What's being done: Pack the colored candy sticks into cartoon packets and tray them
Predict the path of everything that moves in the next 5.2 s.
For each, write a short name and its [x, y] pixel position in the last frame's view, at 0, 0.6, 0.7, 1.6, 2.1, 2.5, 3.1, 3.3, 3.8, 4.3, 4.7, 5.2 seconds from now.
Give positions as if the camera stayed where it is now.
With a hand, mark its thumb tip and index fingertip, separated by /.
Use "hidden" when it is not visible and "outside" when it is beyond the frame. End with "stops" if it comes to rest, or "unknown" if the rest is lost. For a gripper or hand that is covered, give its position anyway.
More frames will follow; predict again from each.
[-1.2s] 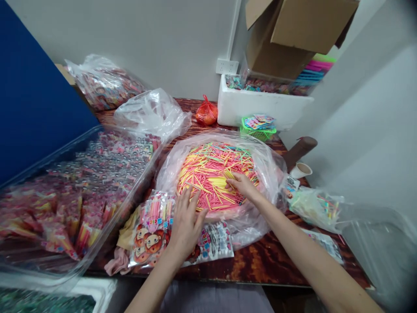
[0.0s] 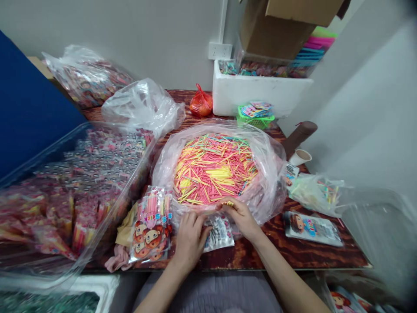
cartoon girl candy packet: [214, 235] [208, 235] [205, 235] [194, 235] [193, 235] [191, 235] [191, 235] [193, 235] [198, 233] stops
bunch of yellow candy sticks: [229, 203] [229, 203] [230, 202] [226, 206] [226, 205] [229, 202] [215, 180] [222, 177] [213, 188] [210, 195] [208, 195] [212, 194]
left hand: [209, 225]/[208, 220] [203, 221]/[209, 216] [199, 219]/[206, 209] [187, 207]/[187, 217] unknown
right hand: [222, 205]/[217, 207] [222, 204]/[218, 205] [222, 204]/[219, 204] [219, 208]/[215, 208] [220, 207]/[216, 206] [224, 203]/[221, 203] [218, 187]/[214, 187] [220, 183]/[217, 183] [212, 182]/[210, 184] [205, 192]/[202, 197] [205, 189]/[205, 192] [210, 190]/[207, 194]

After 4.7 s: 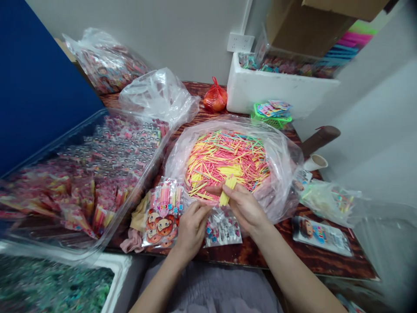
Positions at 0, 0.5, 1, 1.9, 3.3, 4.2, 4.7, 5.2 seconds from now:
cartoon girl candy packet: [210, 228] [209, 227] [208, 226] [205, 226] [173, 209] [169, 212] stops
bunch of yellow candy sticks: [227, 191] [231, 192] [224, 197] [211, 211] [174, 196] stops
bunch of yellow candy sticks: hidden hidden hidden hidden [231, 168] [240, 192] [241, 202] [242, 202]
left hand: [209, 212]/[217, 209] [211, 210]/[216, 213] [210, 209]/[215, 205] [204, 208]/[207, 208] [168, 195]/[163, 184] [232, 206]/[238, 192] [219, 223]/[218, 208] [211, 215]/[217, 211]
right hand: [224, 186]/[222, 189] [228, 187]/[225, 191] [219, 203]/[219, 186] [217, 206]/[211, 207] [234, 169]/[231, 171] [234, 197]/[230, 198] [234, 203]/[230, 206] [234, 202]/[230, 204]

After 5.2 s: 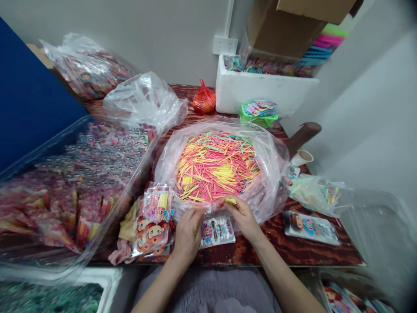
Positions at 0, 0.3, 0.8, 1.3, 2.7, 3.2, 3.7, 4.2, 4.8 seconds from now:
cartoon girl candy packet: [208, 232] [204, 230] [199, 226] [197, 226] [197, 226] [200, 235] [188, 246] [191, 236] [163, 215]
bunch of yellow candy sticks: [231, 202] [232, 200] [226, 179] [213, 196] [203, 213] [203, 222] [190, 235] [177, 219] [165, 204]
left hand: [202, 217]/[208, 213] [198, 212]/[203, 210] [203, 208]/[207, 209] [202, 210]/[205, 207] [198, 213]/[199, 209] [200, 214]/[202, 210] [181, 199]/[187, 201] [189, 224]/[192, 217] [152, 196]/[148, 190]
right hand: [224, 202]/[219, 205] [225, 201]/[221, 204] [226, 175]/[224, 177] [210, 195]/[206, 188] [212, 193]/[216, 191] [201, 207]/[195, 209] [214, 190]/[211, 192] [194, 224]/[196, 230] [226, 181]/[225, 177]

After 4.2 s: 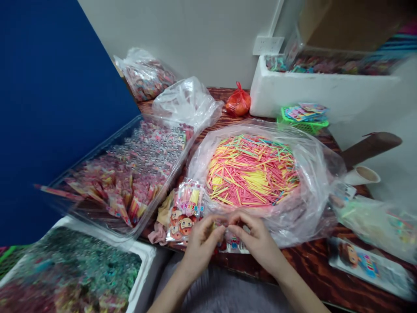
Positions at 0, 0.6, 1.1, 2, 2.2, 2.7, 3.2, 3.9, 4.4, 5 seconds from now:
cartoon girl candy packet: [222, 235] [193, 209] [194, 206] [181, 212] stops
cartoon girl candy packet: [235, 244] [235, 244] [235, 244] [235, 244] [235, 244] [235, 244] [235, 244] [243, 235] [235, 229] [229, 225]
bunch of yellow candy sticks: [206, 215] [194, 199] [191, 199] [185, 201] stops
bunch of yellow and pink candy sticks: hidden hidden hidden [263, 173] [267, 187] [270, 199] [273, 210] [276, 211] [275, 205] [263, 186]
left hand: [222, 223]/[224, 217] [187, 190]/[183, 183] [196, 194]/[189, 181] [221, 198]/[222, 188] [240, 199]/[235, 180] [274, 219]/[276, 196] [244, 236]/[245, 222] [241, 215]/[238, 222] [229, 205]/[232, 202] [229, 203]/[230, 210]
right hand: [227, 224]/[230, 230] [259, 187]/[258, 183] [259, 185]/[257, 183] [264, 178]/[260, 180] [263, 191]/[259, 195] [261, 208]/[253, 202] [264, 208]/[258, 208] [265, 208]/[259, 207] [266, 203]/[261, 203] [266, 190]/[261, 191]

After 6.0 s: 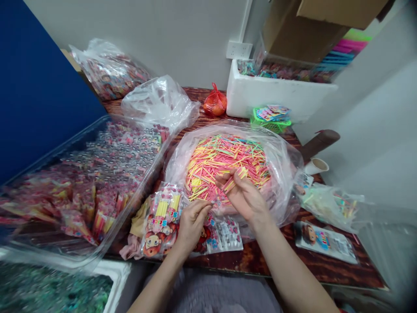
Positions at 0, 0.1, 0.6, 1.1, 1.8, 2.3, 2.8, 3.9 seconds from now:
cartoon girl candy packet: [208, 224] [208, 223] [205, 228] [186, 229] [173, 214] [174, 212] [163, 218] [163, 218]
bunch of yellow and pink candy sticks: [235, 179] [230, 182] [214, 204] [191, 215] [172, 201] [172, 201] [166, 202] [166, 202]
bunch of yellow and pink candy sticks: hidden hidden hidden hidden hidden [226, 177] [235, 168] [245, 207]
left hand: [209, 206]/[214, 207] [209, 206]/[214, 207] [204, 208]/[208, 206] [183, 212]/[186, 211] [165, 201]/[159, 192] [172, 203]/[171, 196] [200, 196]/[200, 187] [245, 211]/[245, 190]
right hand: [235, 172]/[232, 174] [230, 175]/[227, 178] [218, 194]/[215, 186] [212, 205]/[204, 200] [230, 181]/[228, 180] [232, 177]/[228, 178] [231, 173]/[234, 178] [240, 208]/[234, 206]

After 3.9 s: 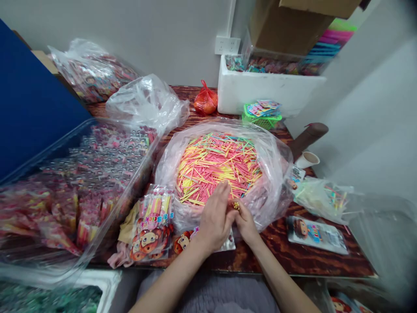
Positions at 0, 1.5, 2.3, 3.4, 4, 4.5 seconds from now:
cartoon girl candy packet: [199, 241] [202, 241] [193, 234] [188, 237] [169, 240] [158, 236]
bunch of yellow and pink candy sticks: [236, 206] [232, 203] [220, 195] [221, 198] [196, 221] [178, 217]
left hand: [234, 211]/[234, 189] [196, 218]/[203, 211] [201, 210]/[205, 210] [201, 213]/[206, 214] [195, 212]/[197, 209] [173, 216]/[171, 206]
right hand: [230, 208]/[225, 206] [223, 202]/[218, 203] [220, 186]/[220, 187] [215, 192]/[216, 194] [199, 208]/[194, 200] [180, 206]/[176, 207]

